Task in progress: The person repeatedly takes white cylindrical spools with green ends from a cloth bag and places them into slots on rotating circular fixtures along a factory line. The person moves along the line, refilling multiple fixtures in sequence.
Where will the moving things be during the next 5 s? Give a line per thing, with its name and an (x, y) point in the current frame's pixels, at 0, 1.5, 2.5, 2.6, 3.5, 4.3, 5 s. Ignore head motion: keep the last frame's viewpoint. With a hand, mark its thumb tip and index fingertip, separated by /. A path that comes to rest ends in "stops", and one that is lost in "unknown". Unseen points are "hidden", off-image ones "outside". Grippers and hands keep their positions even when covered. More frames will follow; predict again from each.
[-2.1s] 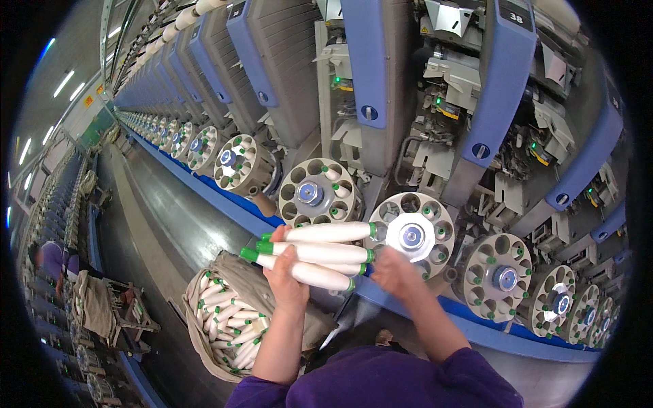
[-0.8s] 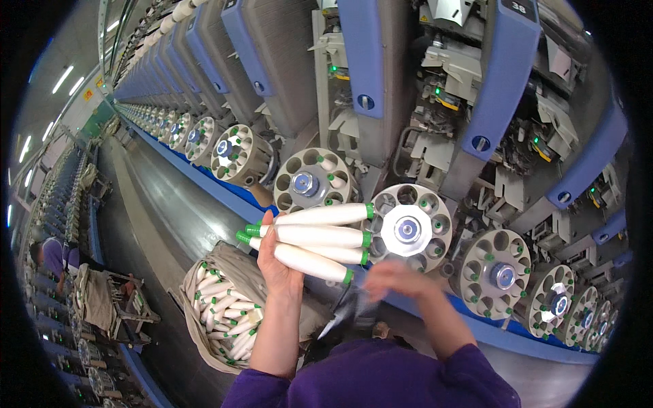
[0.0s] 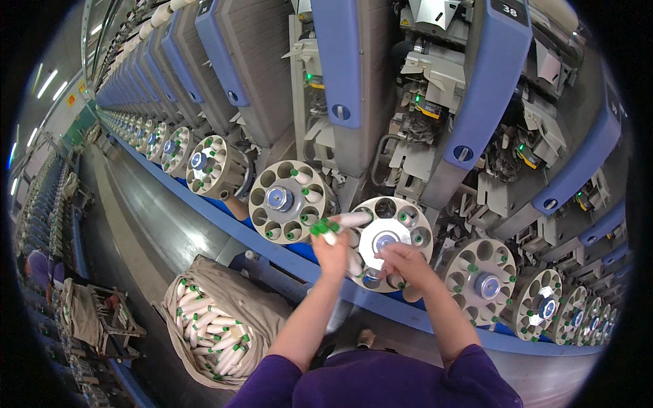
cloth bag of spools on a cart: (222, 324) (222, 324) (226, 329) (225, 329) (190, 296) stops
bunch of white spools with green ends: (342, 237) (353, 259) hidden hidden hidden hidden hidden
bunch of white spools with green ends: hidden hidden hidden hidden (238, 337) (232, 325) (215, 227)
left hand: (346, 231)/(338, 220) (266, 321)/(264, 316) (218, 363)/(216, 364) (224, 361)/(224, 362) (221, 335)/(218, 326) (190, 301)/(201, 298) (168, 203)/(181, 192)
right hand: (386, 253)/(380, 260) (389, 251)/(387, 254) (299, 281)/(297, 269) (260, 322)/(260, 313) (251, 343)/(255, 334) (227, 330)/(238, 331) (351, 177)/(342, 189)

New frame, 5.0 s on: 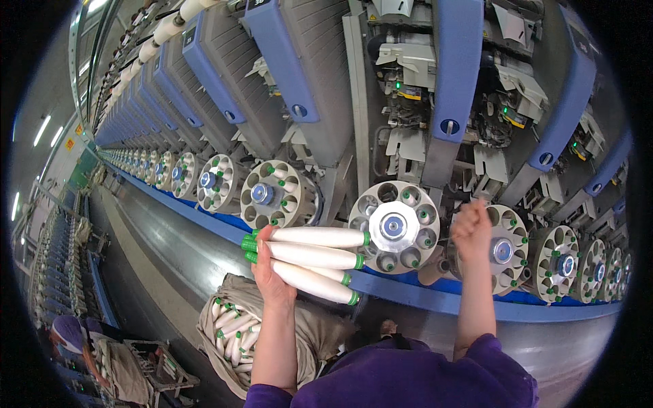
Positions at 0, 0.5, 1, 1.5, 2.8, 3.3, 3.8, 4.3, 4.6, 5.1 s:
cloth bag of spools on a cart: (260, 331) (260, 331) (260, 331) (260, 331) (260, 331) (260, 331) (260, 331) (239, 330) (239, 324) (227, 312)
bunch of white spools with green ends: (308, 261) (292, 255) (292, 259) (297, 256) (383, 247) (391, 248) (391, 248) (391, 248) (391, 248) hidden
bunch of white spools with green ends: hidden hidden hidden hidden hidden hidden hidden (255, 325) (255, 330) (220, 298)
left hand: (257, 242)/(269, 225) (246, 235)/(254, 221) (246, 235)/(257, 221) (253, 242)/(255, 230) (394, 237)/(395, 224) (323, 263)/(327, 261) (235, 335)/(234, 333) (255, 318)/(250, 313) (253, 319)/(252, 320) (207, 290)/(212, 287)
right hand: (475, 196)/(470, 209) (457, 227)/(457, 235) (425, 212)/(428, 224) (344, 271)/(345, 270) (437, 239)/(433, 251) (412, 232)/(415, 228) (298, 310)/(299, 308) (276, 324)/(279, 327) (295, 336)/(301, 340) (288, 276)/(290, 280)

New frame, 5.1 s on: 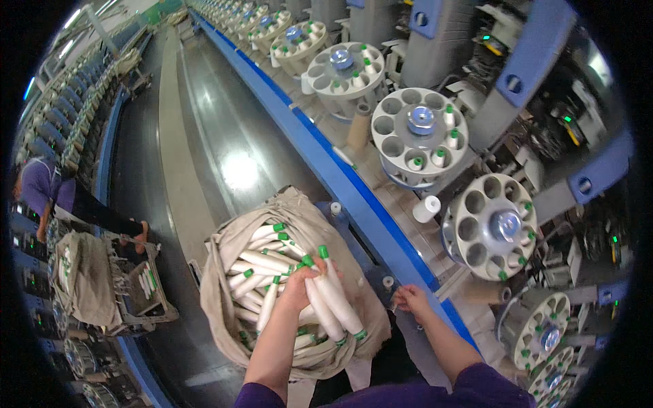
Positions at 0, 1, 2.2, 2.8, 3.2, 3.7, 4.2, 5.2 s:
cloth bag of spools on a cart: (291, 286) (275, 243) stops
bunch of white spools with green ends: (331, 299) (347, 275) (468, 289) (511, 243) (506, 231) (539, 188) (530, 208) (475, 189)
single white spool with green ends: (344, 157) (381, 200) (570, 278) (542, 228) (537, 217) (547, 168) (547, 191) (494, 164)
left hand: (313, 273)/(321, 271) (339, 249)/(349, 251) (489, 242)/(484, 220) (527, 165)/(527, 175) (520, 153)/(519, 161) (548, 102)/(547, 122) (537, 123)/(538, 140) (453, 116)/(461, 124)
right hand: (401, 288)/(398, 292) (399, 233)/(404, 233) (526, 300)/(525, 286) (530, 285)/(529, 270) (565, 295)/(560, 306) (525, 290)/(515, 297) (528, 243)/(516, 238) (530, 297)/(521, 304)

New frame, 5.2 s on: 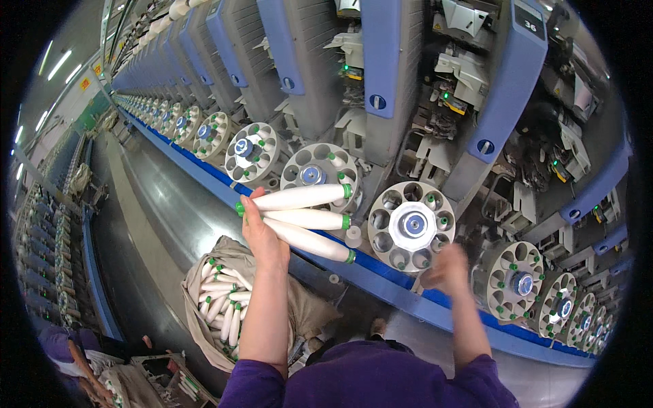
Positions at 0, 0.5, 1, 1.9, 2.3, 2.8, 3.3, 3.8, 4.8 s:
bunch of white spools with green ends: (301, 219) (317, 224) (341, 227) (384, 214) (388, 240) stops
single white spool with green ends: (299, 198) (316, 202) (342, 205) (389, 203) (396, 199) (396, 199) hidden hidden hidden
bunch of white spools with green ends: hidden hidden hidden hidden hidden hidden hidden (251, 311) (230, 303)
left hand: (242, 200)/(263, 190) (255, 203)/(277, 191) (289, 195)/(310, 190) (389, 209)/(384, 197) (421, 211)/(424, 233) (363, 270)/(358, 261) (334, 288)/(329, 290) (244, 321)/(236, 312) (207, 283)/(215, 281)
right hand: (449, 248)/(444, 258) (424, 246)/(416, 250) (441, 238)/(440, 246) (447, 235)/(443, 240) (442, 182)/(436, 190) (430, 212)/(431, 206) (418, 209)/(422, 209) (269, 300)/(268, 289) (256, 308)/(261, 312)

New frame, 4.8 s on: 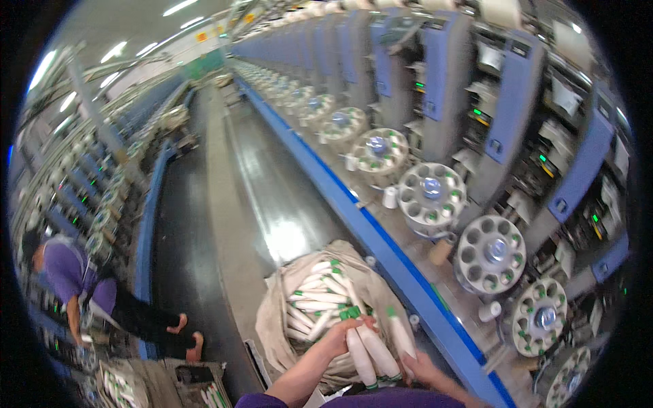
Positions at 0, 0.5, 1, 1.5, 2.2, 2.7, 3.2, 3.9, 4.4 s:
bunch of white spools with green ends: (373, 347) (439, 247) (452, 232) (437, 222) (429, 217) (433, 219) (436, 212) (446, 219) (462, 233)
left hand: (360, 322)/(369, 321) (432, 214)/(429, 203) (445, 194)/(441, 187) (430, 193)/(426, 182) (414, 187)/(411, 176) (421, 189)/(416, 180) (420, 182)/(416, 175) (430, 182)/(426, 178) (468, 211)/(463, 203)
right hand: (400, 359)/(396, 361) (549, 263)/(546, 270) (525, 231)/(519, 237) (473, 253)/(471, 258) (530, 273)/(522, 282) (461, 269)/(463, 263) (527, 255)/(514, 256) (491, 257)/(487, 250) (569, 270)/(564, 273)

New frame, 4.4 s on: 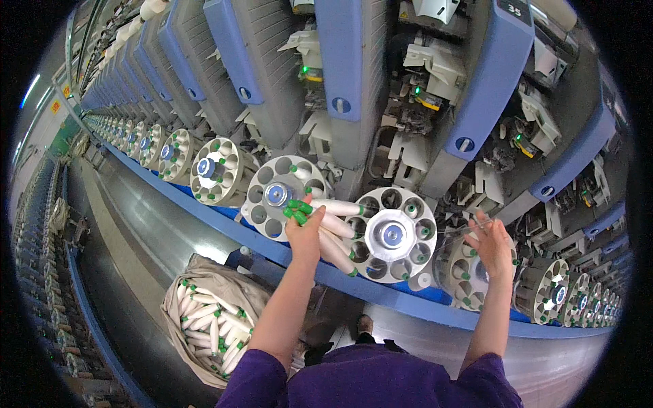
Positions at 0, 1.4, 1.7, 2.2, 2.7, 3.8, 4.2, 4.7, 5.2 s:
bunch of white spools with green ends: (329, 230) (379, 257) (379, 257) (379, 257) (379, 257) hidden hidden hidden hidden
bunch of white spools with green ends: hidden hidden hidden (228, 336) (218, 312) (212, 187) (214, 163) (191, 180) (203, 192)
left hand: (319, 208)/(311, 197) (252, 310)/(246, 306) (212, 340)/(209, 338) (225, 338)/(223, 335) (202, 298)/(207, 300) (178, 166)/(191, 155) (173, 148)/(188, 137) (156, 172)/(169, 155) (170, 182)/(181, 170)
right hand: (497, 222)/(491, 227) (369, 229)/(369, 219) (265, 313)/(267, 309) (236, 314)/(239, 298) (273, 316)/(277, 309) (380, 132)/(369, 145) (279, 176)/(276, 170) (233, 203)/(230, 215) (242, 218)/(243, 221)

